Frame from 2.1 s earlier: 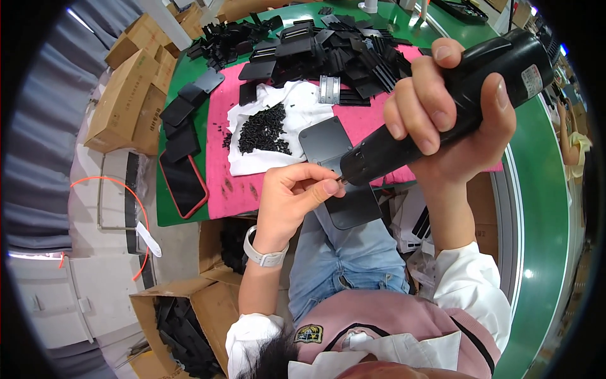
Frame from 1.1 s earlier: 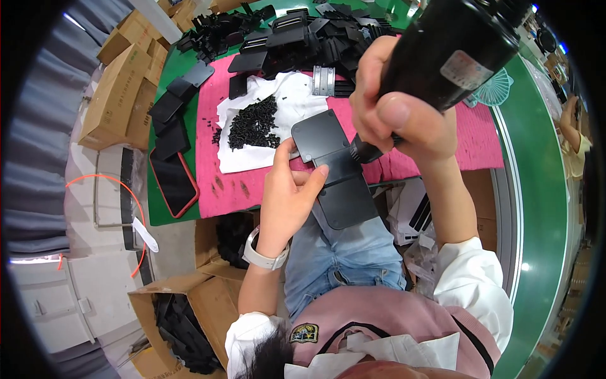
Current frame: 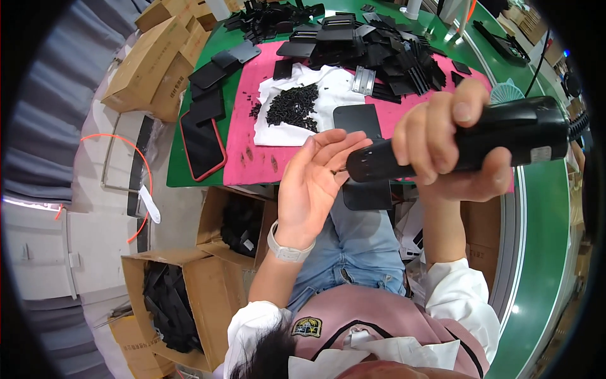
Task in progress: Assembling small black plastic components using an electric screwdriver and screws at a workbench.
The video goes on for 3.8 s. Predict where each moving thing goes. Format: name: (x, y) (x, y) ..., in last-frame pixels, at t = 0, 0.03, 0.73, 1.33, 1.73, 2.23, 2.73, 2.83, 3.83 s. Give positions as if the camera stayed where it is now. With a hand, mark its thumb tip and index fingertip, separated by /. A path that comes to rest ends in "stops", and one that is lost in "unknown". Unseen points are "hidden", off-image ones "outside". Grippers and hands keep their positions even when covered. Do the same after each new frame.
black electric screwdriver: (459, 140) (456, 139) (462, 140) (456, 126) (441, 92) (412, 62) (405, 68) (403, 68) (453, 90)
black folding plastic stand: (363, 142) (363, 142) (363, 142) (363, 142) (364, 158) (364, 162) (363, 164) (363, 164) (163, 281)
small black screw: (334, 172) (333, 173) (346, 178) (359, 207) hidden hidden hidden hidden hidden
left hand: (305, 135)/(339, 131) (306, 138)/(341, 132) (344, 182)/(345, 171) (357, 214)/(356, 199) (349, 158)/(337, 143) (352, 159)/(340, 144) unknown
right hand: (513, 171)/(469, 107) (503, 171)/(458, 108) (534, 153)/(487, 100) (514, 127)/(455, 92) (455, 100)/(407, 65) (366, 90)/(364, 77) (373, 107)/(367, 85) (373, 112)/(365, 86) (443, 89)/(459, 70)

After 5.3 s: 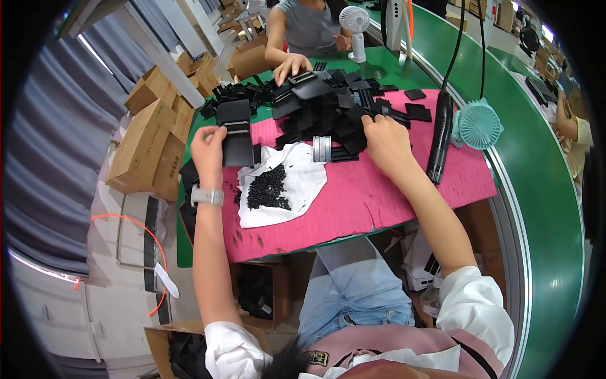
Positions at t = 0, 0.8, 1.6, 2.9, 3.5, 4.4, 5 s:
black electric screwdriver: (440, 137) (440, 137) (440, 137) (440, 137) (440, 137) (440, 137) (422, 134)
black folding plastic stand: (236, 133) (338, 196) (348, 199) (347, 202) (343, 219) (338, 216) (338, 216)
small black cover plate: hidden (371, 141) (371, 141) (371, 141) (372, 142) (338, 212) (338, 212)
teal mini fan: (477, 126) (477, 126) (483, 138) (472, 118) (454, 122) stops
left hand: (223, 128)/(221, 129) (317, 196)/(303, 202) (321, 196)/(307, 203) (322, 199)/(313, 207) (327, 218)/(320, 218) (285, 190)/(279, 190) (266, 176)/(262, 178)
right hand: (374, 135)/(370, 116) (511, 148)/(526, 136) (479, 151)/(486, 136) (482, 118)/(494, 106) (372, 150)/(373, 133) (368, 208)/(365, 188) (414, 127)/(432, 120)

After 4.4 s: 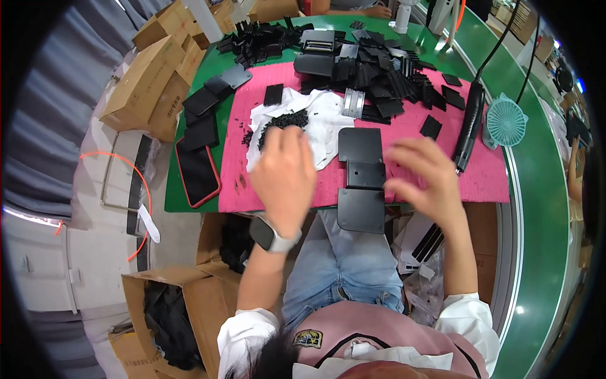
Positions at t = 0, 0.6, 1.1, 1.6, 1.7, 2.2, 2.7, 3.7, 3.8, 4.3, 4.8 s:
black electric screwdriver: (470, 126) (452, 119) (472, 105) (499, 138) (497, 141) (471, 158) (473, 156) (478, 131) (475, 130) (464, 122) (458, 137)
small black screw: hidden hidden hidden hidden hidden (357, 197) (354, 172) (394, 176) (392, 176) hidden hidden
left hand: (305, 139)/(297, 138) (282, 121)/(277, 122) (281, 115)/(278, 117) (348, 158)/(353, 158) (353, 168)/(357, 168) (333, 158)/(368, 154) (350, 176)/(361, 171) (342, 159)/(323, 151) (348, 165)/(330, 157) (349, 167)/(338, 166) (351, 165)/(337, 164)
right hand: (394, 178)/(396, 156) (446, 110)/(463, 109) (464, 102)/(457, 87) (534, 148)/(493, 63) (536, 150)/(492, 64) (500, 189)/(452, 107) (529, 168)/(496, 101) (459, 121)/(443, 70) (453, 119)/(437, 72) (407, 134)/(418, 115) (397, 151)/(410, 129)

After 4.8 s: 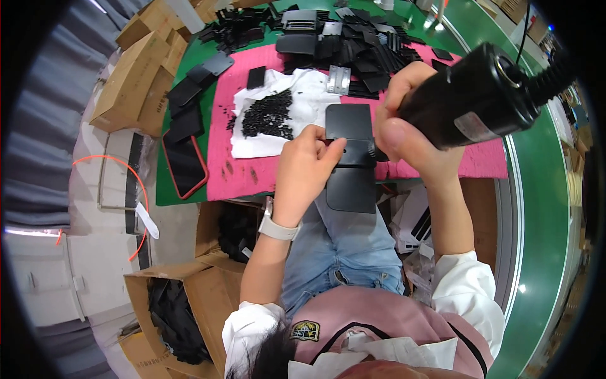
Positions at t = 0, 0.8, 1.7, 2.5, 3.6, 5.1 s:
black electric screwdriver: (450, 106) (474, 146) (459, 143) (446, 125) (444, 110) (454, 150)
small black screw: hidden hidden (341, 175) (336, 169) (338, 151) (341, 184)
left hand: (342, 143)/(327, 143) (260, 104)/(255, 107) (338, 174)/(337, 163) (307, 147)/(324, 148) (293, 123)/(288, 114) (339, 185)/(336, 177)
right hand: (384, 123)/(398, 99) (486, 165)/(462, 107) (516, 154)/(480, 99) (504, 102)/(470, 68) (503, 85)/(463, 49) (518, 146)/(482, 100)

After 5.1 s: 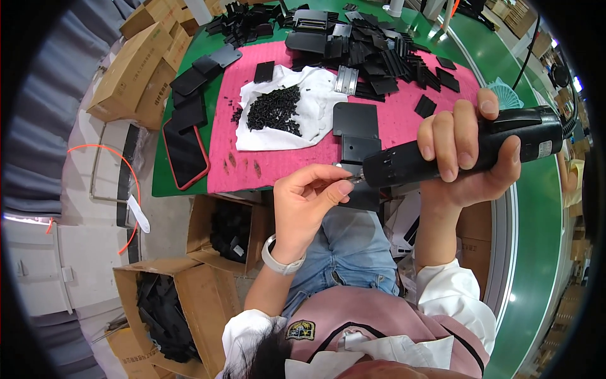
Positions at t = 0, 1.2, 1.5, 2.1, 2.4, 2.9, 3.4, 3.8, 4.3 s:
black electric screwdriver: (464, 149) (410, 66) (407, 64) (432, 83) (419, 87) (434, 96) stops
black folding plastic stand: (357, 153) (357, 161) (359, 164) (355, 161) (354, 167) (342, 166) (310, 229) (322, 213) hidden
small black cover plate: (359, 150) hidden hidden (360, 155) (359, 164) (343, 165) hidden hidden hidden
left hand: (347, 180)/(344, 172) (345, 149)/(334, 140) (345, 149)/(335, 139) (355, 178)/(332, 146) (340, 184)/(319, 161) (317, 183)/(306, 169) (299, 241)/(241, 193) (317, 208)/(303, 197) (147, 305)/(159, 296)
right hand: (522, 148)/(492, 104) (358, 87)/(366, 73) (351, 93)/(359, 78) (431, 64)/(428, 56) (424, 88)/(437, 67) (423, 103)/(437, 80) (337, 240)/(327, 202) (388, 219)/(374, 218) (359, 205)/(356, 200)

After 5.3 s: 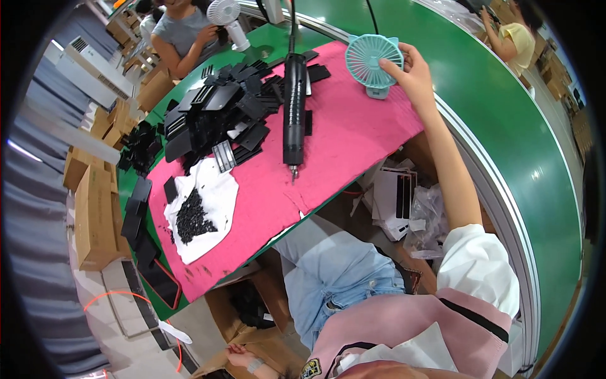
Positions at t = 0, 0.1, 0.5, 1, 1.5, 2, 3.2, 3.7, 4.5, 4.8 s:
teal mini fan: (374, 62) (373, 64) (380, 64) (383, 64) (385, 65) (384, 59) (345, 87) (329, 119) (373, 73) (378, 71)
left hand: (223, 350)/(226, 347) (222, 344)/(226, 341) (224, 336)/(225, 333) (231, 335)/(230, 332) (232, 333)/(231, 331) (232, 329)/(231, 326) (225, 309)/(221, 308) (286, 233)/(263, 213) (259, 230)/(252, 222) (258, 229)/(252, 222)
right hand: (381, 61)/(393, 46) (381, 62)/(393, 47) (389, 65)/(395, 49) (395, 65)/(391, 57) (400, 66)/(398, 56) (396, 63)/(396, 60) (374, 100)/(365, 66) (360, 134)/(355, 92) (387, 81)/(387, 66) (387, 83)/(394, 68)

